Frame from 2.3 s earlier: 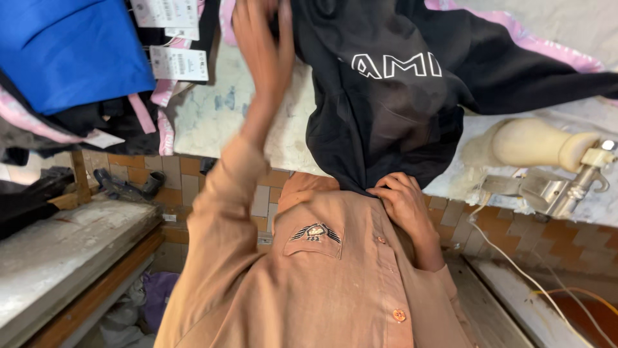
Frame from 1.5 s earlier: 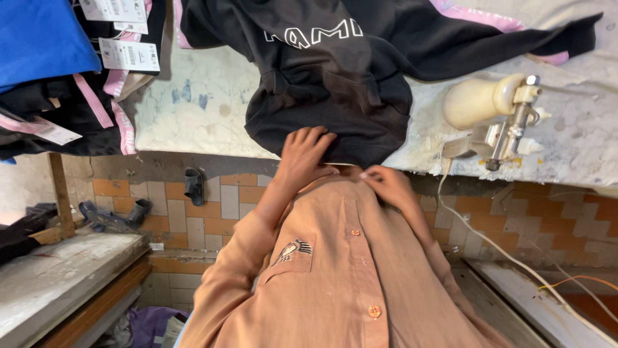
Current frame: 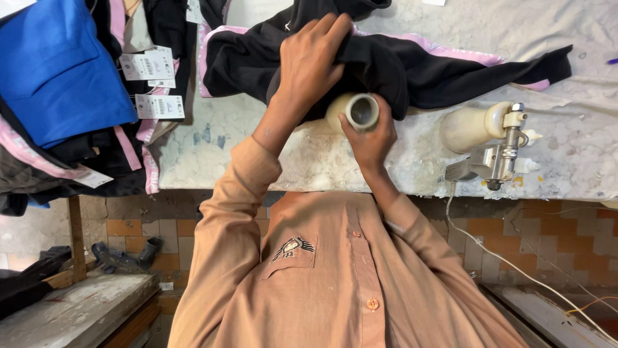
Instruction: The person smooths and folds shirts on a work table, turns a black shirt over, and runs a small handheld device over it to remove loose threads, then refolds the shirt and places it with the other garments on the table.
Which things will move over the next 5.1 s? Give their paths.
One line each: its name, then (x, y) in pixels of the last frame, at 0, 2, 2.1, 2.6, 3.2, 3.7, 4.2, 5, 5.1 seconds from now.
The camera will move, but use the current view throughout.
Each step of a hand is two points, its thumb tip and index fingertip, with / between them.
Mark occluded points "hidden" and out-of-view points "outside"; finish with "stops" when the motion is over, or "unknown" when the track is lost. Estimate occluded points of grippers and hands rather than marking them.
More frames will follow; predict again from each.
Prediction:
black MIAMI hoodie with pink stripes: (362, 63) (315, 20) (315, 20) (309, 56) (299, 113) (301, 106) (304, 97) (304, 107) (303, 104)
open cream plastic bottle: (353, 113) (435, 177) stops
left hand: (339, 58)/(345, 29) outside (249, 45)/(226, 35) (222, 112)/(214, 111) (204, 164)/(200, 174) unknown
right hand: (341, 114)/(372, 96) outside (395, 81)/(433, 79) (384, 143)/(402, 137) (368, 192)/(390, 192) unknown

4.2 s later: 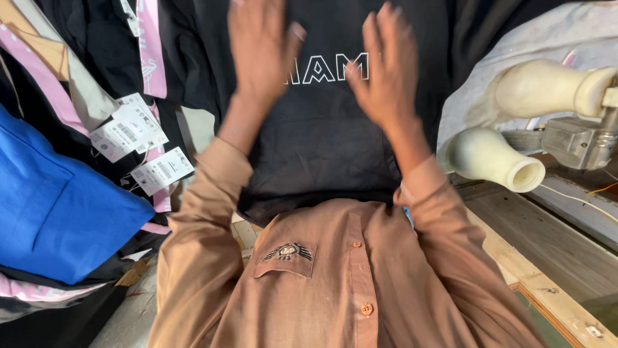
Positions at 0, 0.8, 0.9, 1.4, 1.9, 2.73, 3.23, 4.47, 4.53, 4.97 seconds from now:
black MIAMI hoodie with pink stripes: (323, 97) (316, 91) (317, 92) (321, 139) (326, 138) (327, 143) (328, 150) (333, 25) (322, 33) (345, 19)
right hand: (351, 67)/(373, 24) outside outside (413, 152)/(413, 135) (391, 24)/(396, 10) (401, 242)/(398, 233) (396, 241)/(390, 217) unknown

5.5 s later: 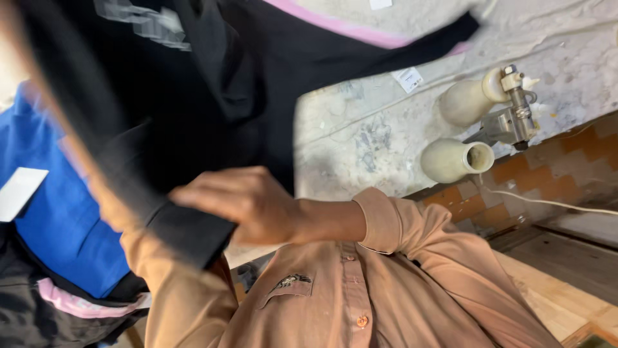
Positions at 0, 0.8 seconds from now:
black MIAMI hoodie with pink stripes: (183, 97) (294, 108)
left hand: (119, 58)/(161, 69) (353, 87)/(340, 56)
right hand: (198, 234)/(181, 197) (395, 162)/(394, 157)

